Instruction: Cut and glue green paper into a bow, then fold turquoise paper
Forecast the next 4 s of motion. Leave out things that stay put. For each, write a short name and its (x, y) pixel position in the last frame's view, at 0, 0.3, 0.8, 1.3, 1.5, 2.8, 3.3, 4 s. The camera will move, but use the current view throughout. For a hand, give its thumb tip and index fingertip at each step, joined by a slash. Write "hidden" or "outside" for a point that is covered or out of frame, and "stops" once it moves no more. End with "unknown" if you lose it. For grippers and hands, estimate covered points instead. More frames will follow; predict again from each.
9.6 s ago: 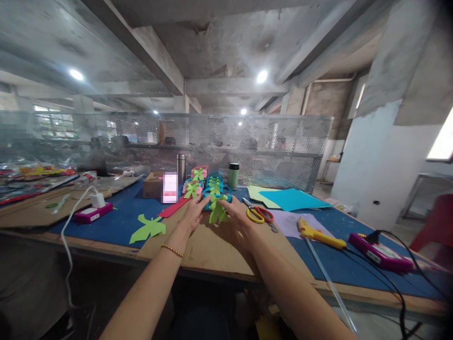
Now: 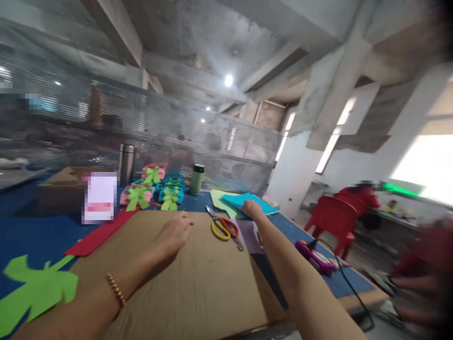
turquoise paper sheet: (249, 202) (252, 204) (204, 194) (172, 280) (191, 289) (186, 254) (192, 274) (202, 276)
left hand: (189, 226)/(196, 226) (188, 226)/(195, 226) (175, 207)/(186, 189) outside/(153, 304) outside (185, 236)/(181, 240) (187, 250)/(179, 251) (192, 249)/(184, 250)
right hand: (241, 204)/(243, 198) (245, 207)/(247, 202) (210, 209)/(212, 211) unknown

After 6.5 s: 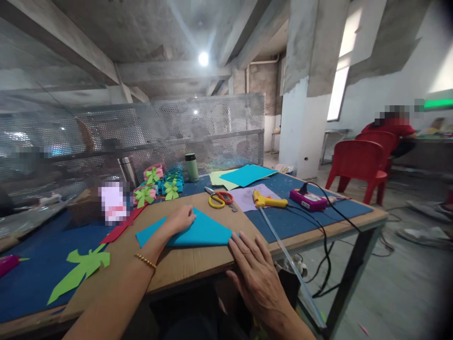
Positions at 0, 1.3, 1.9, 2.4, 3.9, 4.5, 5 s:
left hand: (193, 215)/(192, 217) (193, 215)/(191, 218) (193, 215)/(190, 218) (194, 215)/(192, 217) (198, 216)/(195, 212) (198, 213)/(195, 208) (197, 207)/(193, 202)
right hand: (234, 264)/(227, 241) (237, 279)/(229, 255) (222, 280)/(224, 249) (227, 272)/(227, 247) (222, 243)/(218, 233) (201, 209)/(206, 206) (193, 204)/(195, 200)

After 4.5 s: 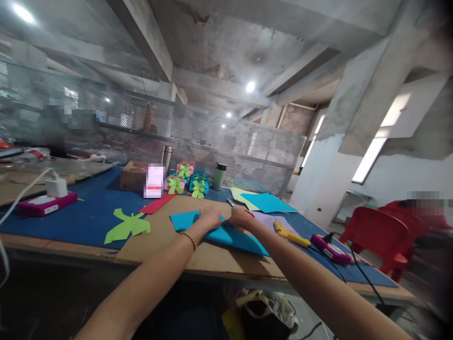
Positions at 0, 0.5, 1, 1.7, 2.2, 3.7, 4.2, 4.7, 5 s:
turquoise paper sheet: (222, 234) (223, 232) (209, 185) (210, 192) (215, 191) (207, 249) (208, 235) (208, 231) (210, 234)
left hand: (222, 220)/(219, 214) (225, 214)/(220, 208) (193, 169)/(194, 177) (204, 182)/(199, 178) (200, 180)/(193, 179) (169, 244)/(182, 241) (180, 230)/(165, 240) (182, 223)/(173, 228) (181, 228)/(176, 227)
right hand: (226, 217)/(229, 216) (221, 210)/(221, 207) (220, 181)/(224, 185) (224, 190)/(228, 196) (233, 188)/(237, 194) (238, 257)/(234, 259) (235, 248)/(241, 264) (235, 249)/(239, 259) (234, 250)/(239, 259)

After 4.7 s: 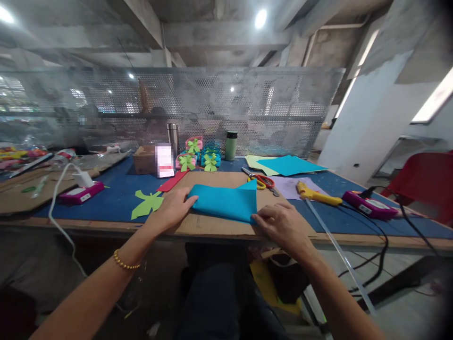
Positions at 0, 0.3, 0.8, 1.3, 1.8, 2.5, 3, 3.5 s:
turquoise paper sheet: (224, 201) (226, 204) (226, 205) (228, 205) (227, 206) (228, 206) (228, 206) (233, 206)
left hand: (196, 196)/(189, 202) (197, 201)/(192, 201) (198, 201)/(193, 202) (197, 201)/(193, 202) (196, 203)/(191, 204) (196, 203)/(192, 204) (198, 202)/(204, 208) (219, 208)/(207, 208)

